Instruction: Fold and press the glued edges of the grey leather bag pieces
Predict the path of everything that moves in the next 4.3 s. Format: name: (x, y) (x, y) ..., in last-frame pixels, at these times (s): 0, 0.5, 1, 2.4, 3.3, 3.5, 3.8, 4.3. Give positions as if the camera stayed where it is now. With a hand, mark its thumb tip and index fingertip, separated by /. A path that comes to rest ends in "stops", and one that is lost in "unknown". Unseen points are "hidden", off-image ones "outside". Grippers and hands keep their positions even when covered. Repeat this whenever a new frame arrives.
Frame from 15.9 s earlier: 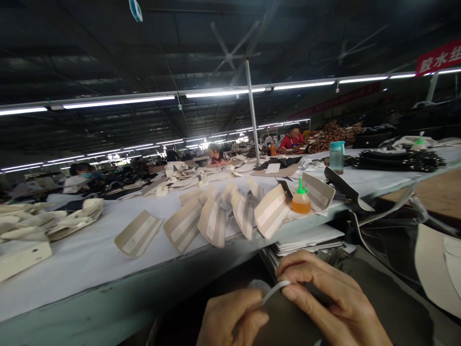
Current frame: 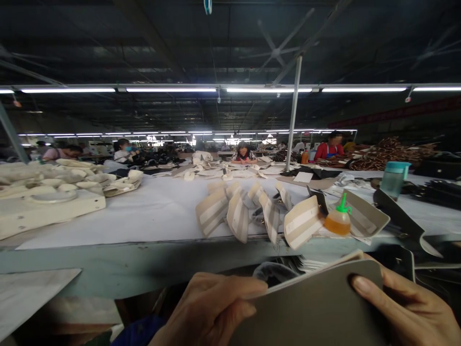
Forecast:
grey leather bag piece: (310, 309) (316, 312) (320, 313) (337, 326) (340, 333) (333, 331) (334, 331) (348, 344)
curved beige lining panel: (339, 261) (351, 264) (344, 262) (344, 273) (330, 284) (327, 289) (327, 289) hidden
left hand: (243, 299)/(262, 288) (254, 286)/(264, 287) (274, 306)/(270, 300) (287, 297)/(291, 320) (312, 305)/(307, 311) (301, 308)/(297, 320) (305, 306)/(299, 319) (331, 339)/(315, 340)
right hand: (346, 274)/(340, 262) (352, 279)/(350, 271) (342, 278)/(341, 279) (345, 289)/(359, 316) (333, 301)/(342, 331) (343, 313)/outside (343, 303)/(347, 319) (353, 313)/outside

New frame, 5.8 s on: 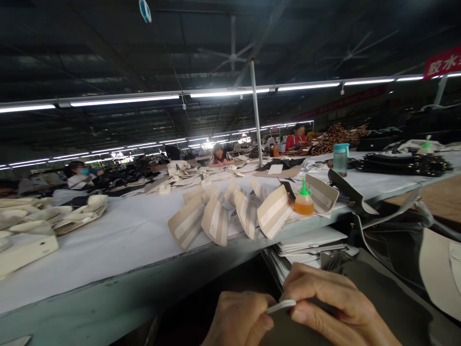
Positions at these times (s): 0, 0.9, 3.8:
grey leather bag piece: (288, 327) (296, 324) (369, 335)
left hand: (271, 319)/(275, 321) (264, 291)/(271, 322) outside
right hand: (286, 303)/(289, 323) (280, 306)/(288, 309) outside

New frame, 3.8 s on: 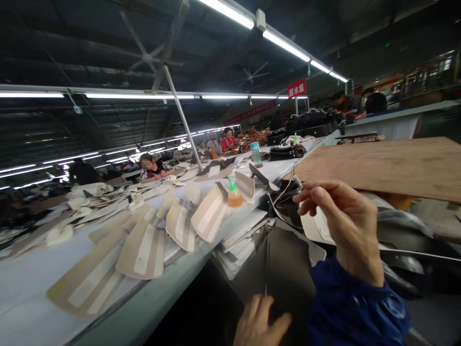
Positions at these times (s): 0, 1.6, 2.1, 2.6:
curved beige lining panel: (90, 276) outside (129, 308) (161, 280)
left hand: (282, 335)/(283, 315) outside outside/(63, 314) (127, 332)/(143, 307)

